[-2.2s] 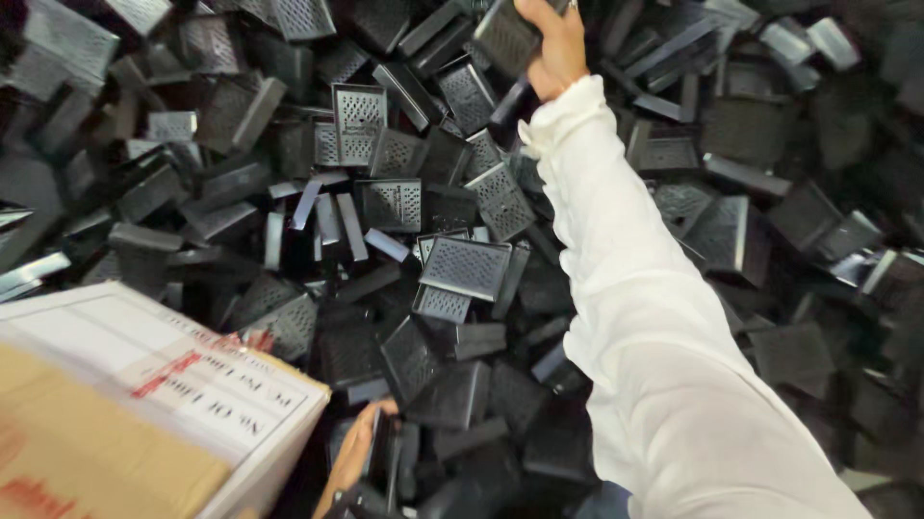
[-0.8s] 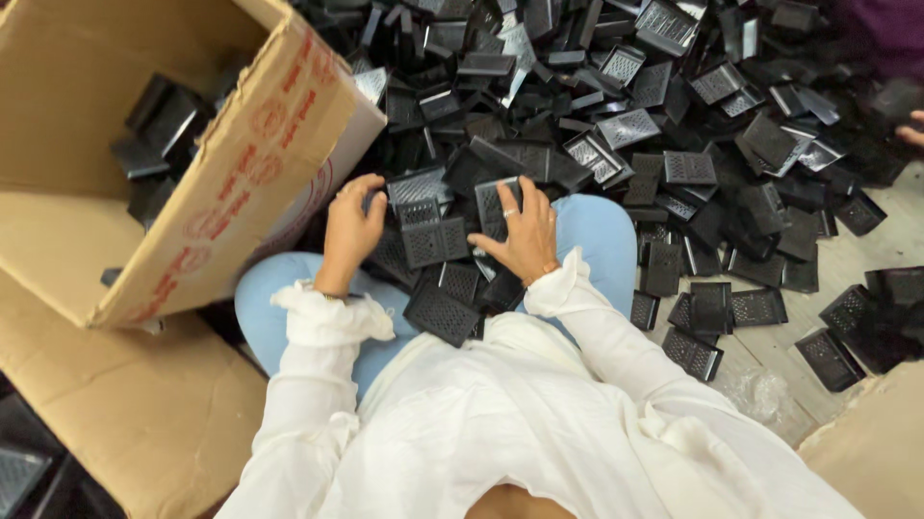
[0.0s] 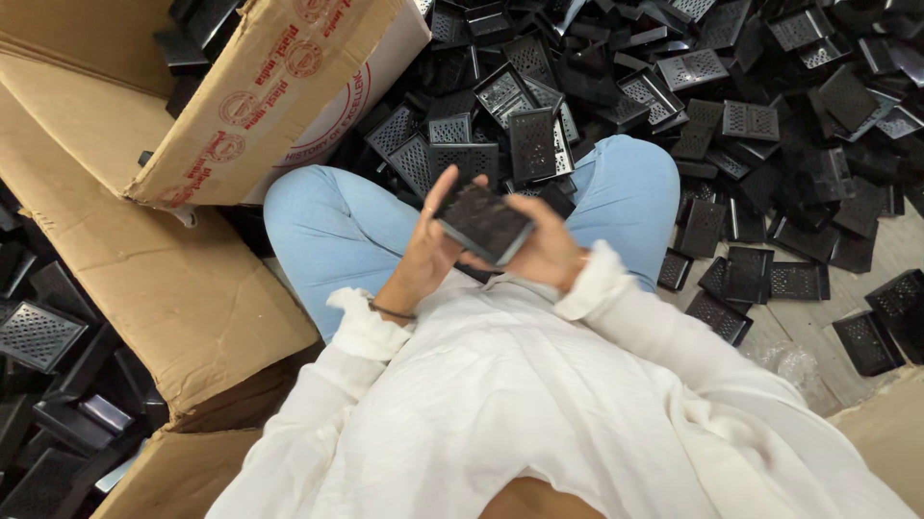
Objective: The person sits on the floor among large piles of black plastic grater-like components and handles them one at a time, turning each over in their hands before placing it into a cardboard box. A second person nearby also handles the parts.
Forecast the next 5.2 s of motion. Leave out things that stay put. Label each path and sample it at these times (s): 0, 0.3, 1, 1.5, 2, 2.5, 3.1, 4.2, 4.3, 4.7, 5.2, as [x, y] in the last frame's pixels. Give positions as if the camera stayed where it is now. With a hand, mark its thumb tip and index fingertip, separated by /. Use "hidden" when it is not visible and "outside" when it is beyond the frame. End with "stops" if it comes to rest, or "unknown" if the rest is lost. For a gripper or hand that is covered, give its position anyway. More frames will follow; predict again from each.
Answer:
black perforated plastic piece: [539, 144] [537, 137] [445, 178] [451, 187] [425, 198] outside hidden hidden hidden hidden hidden
black plastic grater tray: [484, 222] [387, 207] [428, 179] [440, 188] [423, 205] [200, 12] hidden hidden hidden hidden hidden
black plastic grater tray: hidden [499, 97] [499, 97] [499, 97] [499, 97] [508, 101] [397, 111] [394, 112] [393, 111] [375, 124] [391, 105]
black perforated plastic piece: hidden hidden hidden hidden hidden hidden [546, 134] [457, 179] [457, 183] [427, 191] [449, 183]
left hand: [441, 221]/[448, 172] [345, 181]/[372, 147] [392, 157]/[428, 135] [426, 179]/[436, 155] [413, 182]/[419, 152] [266, 68]/[218, 51] [422, 190]/[405, 159] [408, 163]/[434, 136] [412, 169]/[433, 140] [422, 172]/[418, 142] [429, 184]/[422, 156]
right hand: [517, 195]/[473, 205] [503, 165]/[527, 143] [453, 216]/[456, 172] [448, 228]/[452, 183] [469, 215]/[455, 202] [522, 171]/[539, 147] [466, 223]/[467, 212] [452, 217]/[457, 177] [452, 220]/[457, 180] [452, 208]/[445, 181] [477, 210]/[475, 178]

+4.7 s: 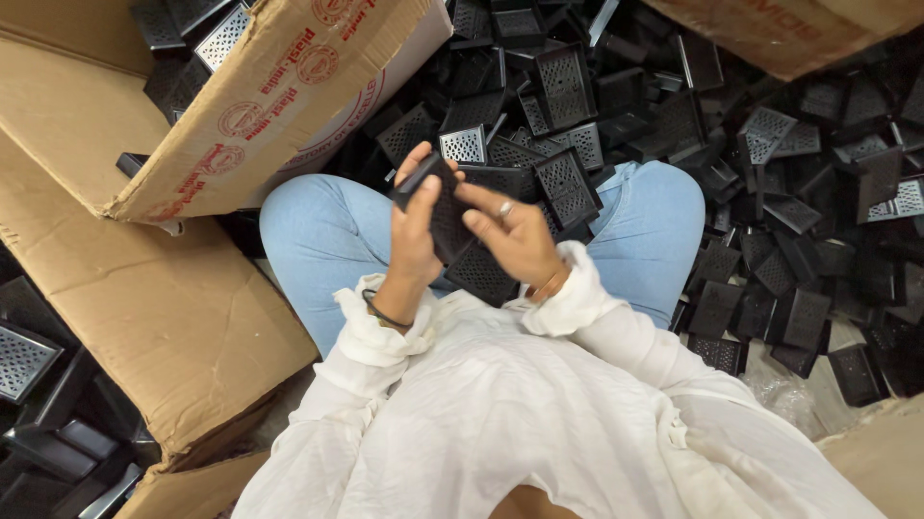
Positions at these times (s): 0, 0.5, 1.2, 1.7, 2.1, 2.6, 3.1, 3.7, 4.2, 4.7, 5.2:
black plastic grater tray: [433, 205] [455, 199] outside hidden hidden hidden hidden hidden hidden hidden hidden
black perforated plastic piece: [440, 206] [465, 198] outside hidden hidden hidden hidden hidden hidden hidden hidden
black plastic grater tray: [566, 87] [566, 87] [553, 81] [480, 169] [390, 202] [461, 215] [418, 183] [438, 193] [431, 203] [295, 102] hidden
black perforated plastic piece: hidden hidden hidden [556, 107] [564, 105] [487, 169] [462, 185] [461, 193] [440, 207] [307, 103] hidden
black plastic grater tray: [566, 189] [566, 189] [566, 189] [566, 189] [566, 189] [566, 189] [566, 189] [566, 189] [566, 189] [568, 168] [553, 164]
left hand: [435, 183]/[430, 145] [443, 198]/[434, 163] outside [418, 164]/[360, 104] [372, 189]/[359, 161] [463, 178]/[471, 177] [365, 159]/[423, 134] [386, 163]/[441, 137] [437, 176]/[427, 147] [335, 115]/[241, 93] [308, 112]/[257, 80]
right hand: [465, 222]/[458, 193] [490, 225]/[490, 190] [541, 112]/[548, 109] [499, 221]/[502, 217] [509, 133]/[487, 120] [510, 197]/[519, 170] [459, 230]/[465, 176] [461, 234]/[465, 185] [455, 233]/[455, 184] [515, 208]/[526, 180] [544, 205]/[550, 201]

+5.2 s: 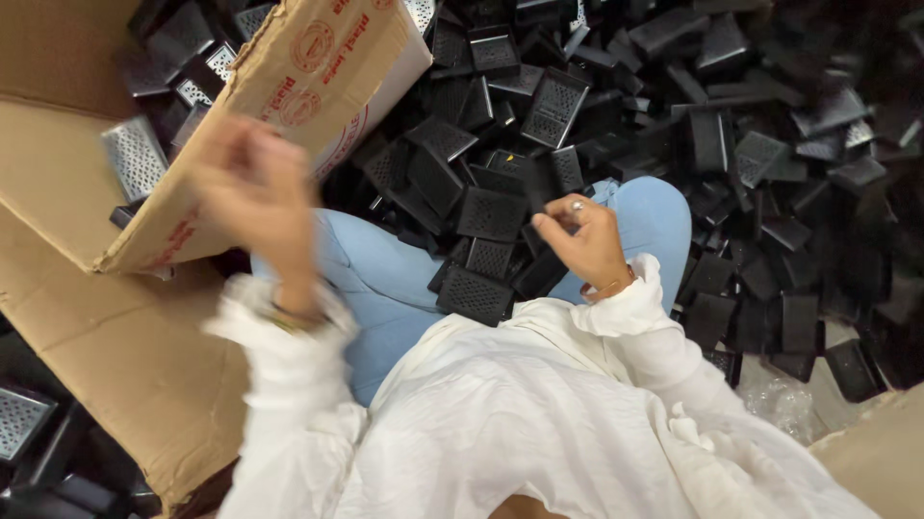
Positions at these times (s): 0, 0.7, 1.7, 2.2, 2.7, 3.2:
black plastic grater tray: [539, 185] [410, 242] [432, 215] [430, 214] [426, 233] hidden
black perforated plastic piece: hidden [494, 87] [453, 214] [440, 217] [434, 231] hidden
left hand: [293, 149]/[242, 123] [394, 213]/[387, 197] [374, 185]/[433, 161] [438, 198]/[426, 169] [431, 212]/[423, 176] [180, 9]/outside
right hand: [533, 223]/[538, 218] [492, 103]/[502, 72] [453, 255]/[460, 210] [443, 266]/[448, 216] [471, 248]/[458, 226] [529, 161]/[536, 150]

